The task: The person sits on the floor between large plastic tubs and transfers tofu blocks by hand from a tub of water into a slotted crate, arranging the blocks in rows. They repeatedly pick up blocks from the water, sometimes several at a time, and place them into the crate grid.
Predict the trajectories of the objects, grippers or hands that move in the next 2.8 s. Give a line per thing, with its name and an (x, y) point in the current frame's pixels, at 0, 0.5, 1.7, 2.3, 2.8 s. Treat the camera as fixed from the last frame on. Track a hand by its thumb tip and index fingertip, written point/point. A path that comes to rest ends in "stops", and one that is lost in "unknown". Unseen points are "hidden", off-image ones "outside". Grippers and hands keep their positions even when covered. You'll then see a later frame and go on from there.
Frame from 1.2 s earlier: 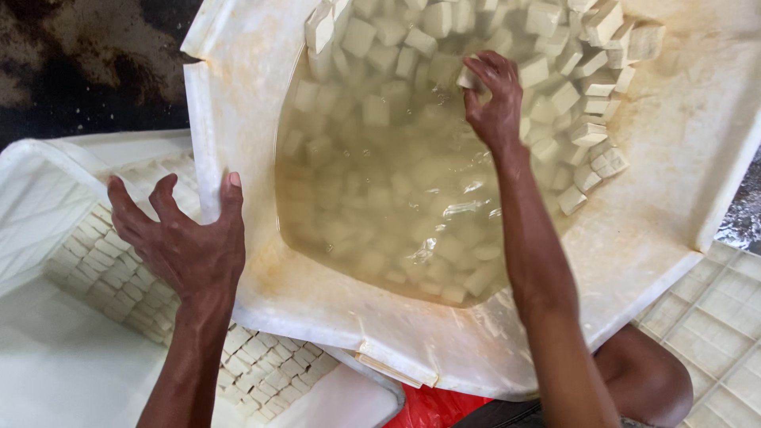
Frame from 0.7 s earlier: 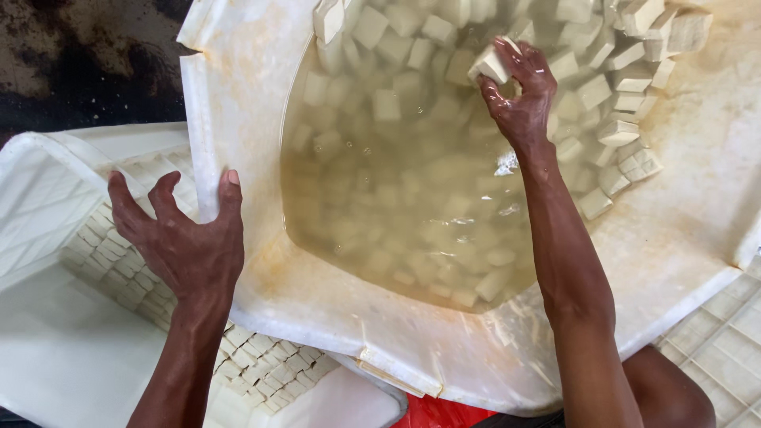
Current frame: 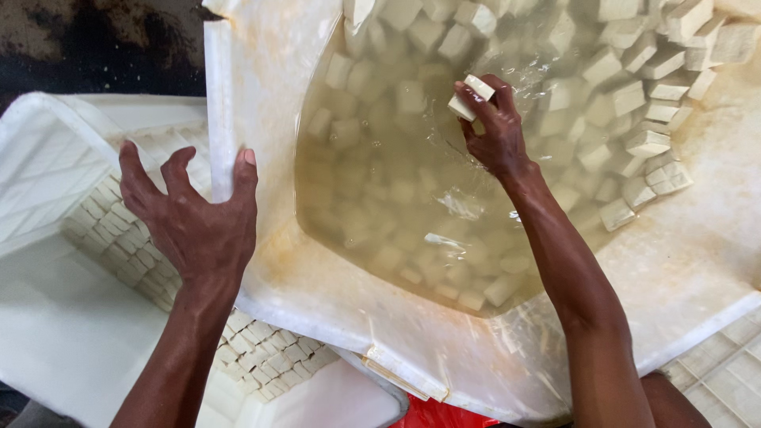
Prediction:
bunch of white tofu blocks: (471, 97) (473, 78) (436, 72) (221, 198) (188, 256)
left hand: (249, 164)/(192, 163) (253, 161)/(195, 158) (279, 133)/(209, 128) (99, 184)/(92, 170) (167, 254)/(147, 233)
right hand: (468, 115)/(460, 84) (462, 104)/(484, 53) (398, 82)/(470, 37) (232, 263)/(219, 129) (222, 262)/(184, 255)

